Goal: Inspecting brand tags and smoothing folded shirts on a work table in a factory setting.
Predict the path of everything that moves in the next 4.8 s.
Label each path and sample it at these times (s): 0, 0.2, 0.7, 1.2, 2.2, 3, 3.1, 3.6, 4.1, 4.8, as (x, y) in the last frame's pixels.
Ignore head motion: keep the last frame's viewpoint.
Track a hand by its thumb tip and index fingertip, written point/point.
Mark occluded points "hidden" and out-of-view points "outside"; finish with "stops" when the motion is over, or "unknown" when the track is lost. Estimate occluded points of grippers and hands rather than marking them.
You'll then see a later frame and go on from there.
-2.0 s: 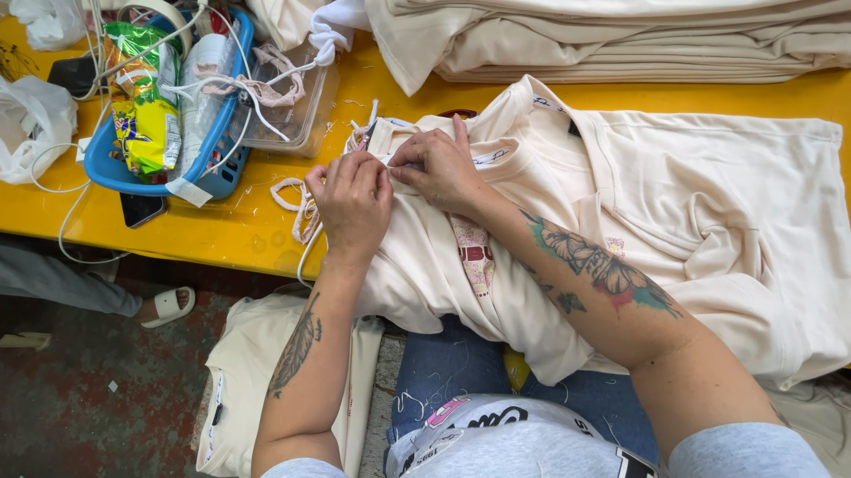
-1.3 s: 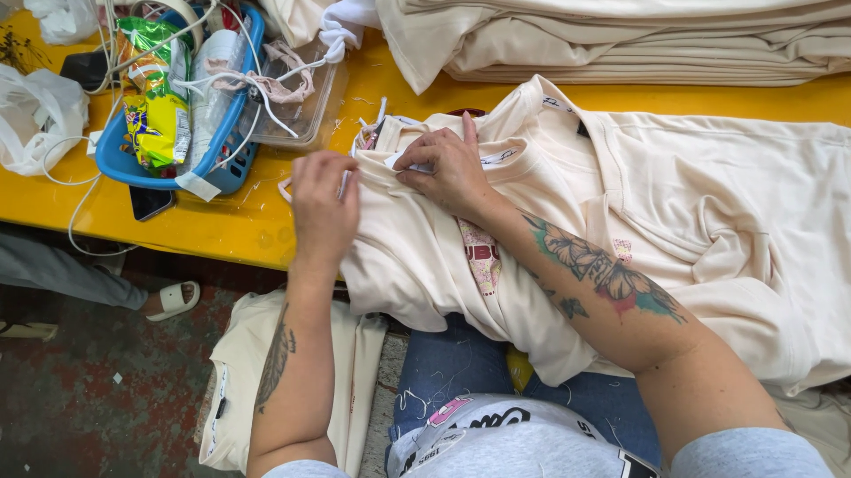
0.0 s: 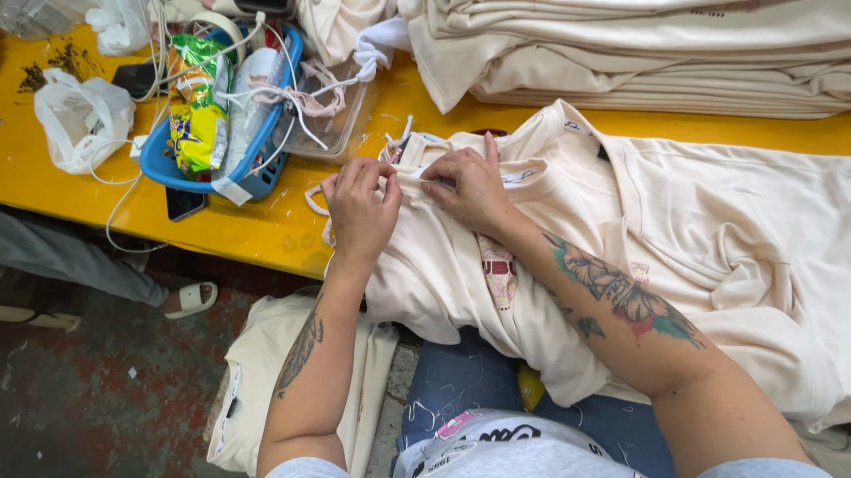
left hand: (394, 177)/(394, 174) (404, 185)/(405, 181) (412, 191)/(409, 189) (416, 192)/(414, 192) (414, 192)/(414, 190) (417, 193)/(414, 190) (414, 192)/(414, 190) (411, 194)/(413, 191) (420, 193)/(421, 188) (413, 180)/(414, 176)

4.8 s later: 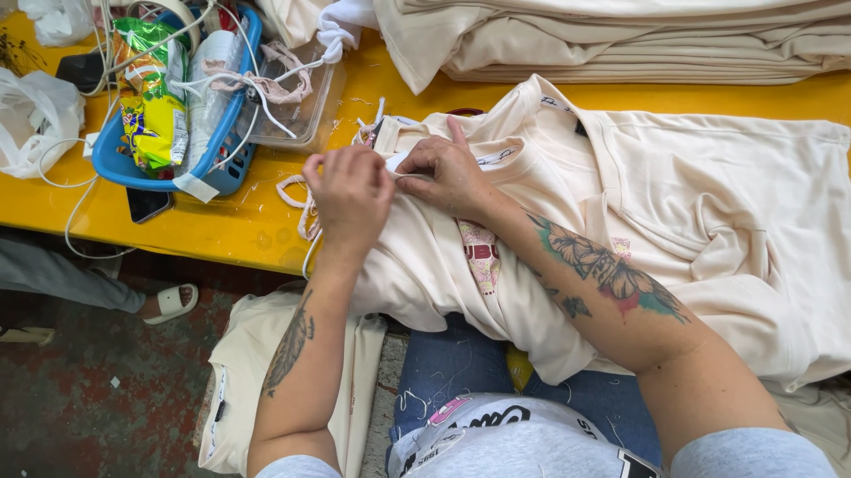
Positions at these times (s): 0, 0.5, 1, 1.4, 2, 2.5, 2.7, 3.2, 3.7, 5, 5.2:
left hand: (384, 170)/(385, 166) (396, 173)/(398, 173) (379, 181)/(377, 179) (393, 174)/(393, 173) (379, 181)/(378, 181) (389, 177)/(388, 175) (382, 178)/(379, 174) (242, 202)/(224, 186) (390, 180)/(391, 178) stops

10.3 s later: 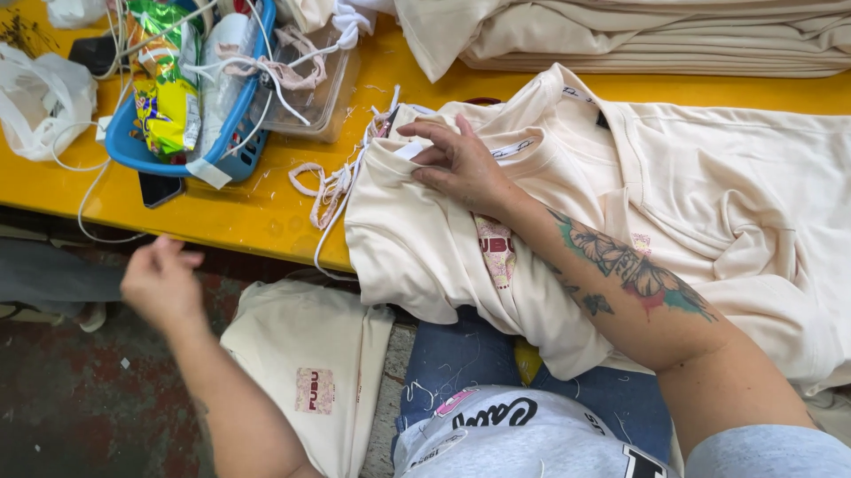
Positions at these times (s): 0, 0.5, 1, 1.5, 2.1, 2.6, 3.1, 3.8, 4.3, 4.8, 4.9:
left hand: (165, 238)/(176, 239) (405, 163)/(414, 130) (396, 160)/(401, 138) (413, 168)/(413, 166) (404, 165)/(404, 162) (417, 164)/(417, 161) (410, 161)/(411, 160) (384, 162)/(384, 159) (407, 163)/(408, 165) (396, 168)/(393, 166) (400, 172)/(399, 169)
right hand: (414, 178)/(400, 135) (420, 164)/(410, 111) (433, 157)/(418, 112) (418, 174)/(412, 114) (419, 171)/(418, 114) (416, 172)/(413, 118) (418, 172)/(416, 118) (420, 175)/(413, 110) (412, 173)/(408, 112) stops

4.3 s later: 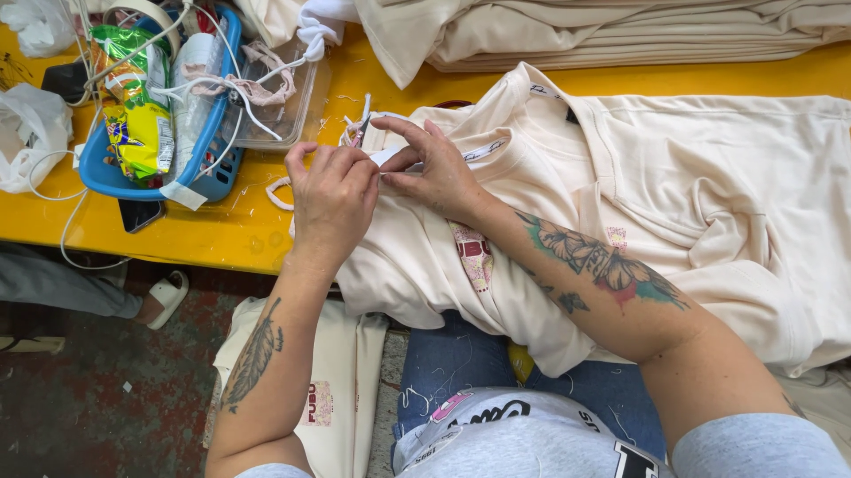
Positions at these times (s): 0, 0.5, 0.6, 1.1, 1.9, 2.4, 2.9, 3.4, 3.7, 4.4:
left hand: (376, 171)/(376, 172) (367, 176)/(364, 174) (371, 180)/(369, 177) (378, 175)/(376, 176) (337, 169)/(336, 166) (281, 202)/(279, 195) (366, 168)/(365, 169) (167, 235)/(132, 216) (303, 201)/(303, 193) (383, 175)/(383, 174)
right hand: (382, 180)/(371, 120) (387, 183)/(371, 121) (387, 182)/(370, 120) (385, 182)/(368, 122) (386, 184)/(378, 118) (385, 183)/(379, 114) (393, 171)/(386, 108) (396, 157)/(390, 106) (401, 184)/(385, 112) (393, 182)/(382, 112)

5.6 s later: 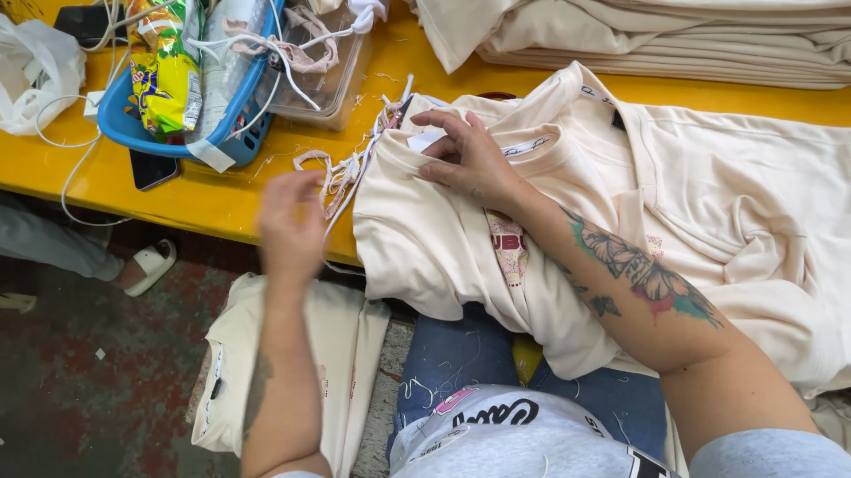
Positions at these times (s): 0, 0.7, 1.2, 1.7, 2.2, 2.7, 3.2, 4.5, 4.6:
left hand: (306, 195)/(317, 176) (399, 182)/(406, 170) (405, 169)/(406, 168) (413, 168)/(413, 166) (412, 168)/(413, 166) (412, 156)/(416, 150) (409, 158)/(411, 154) (338, 151)/(340, 147) (247, 152)/(253, 155)
right hand: (419, 173)/(412, 119) (423, 171)/(413, 115) (422, 172)/(414, 112) (424, 170)/(420, 108) (426, 170)/(422, 106) (424, 173)/(413, 108) (425, 173)/(413, 101) (428, 169)/(423, 93) (429, 166)/(425, 96)

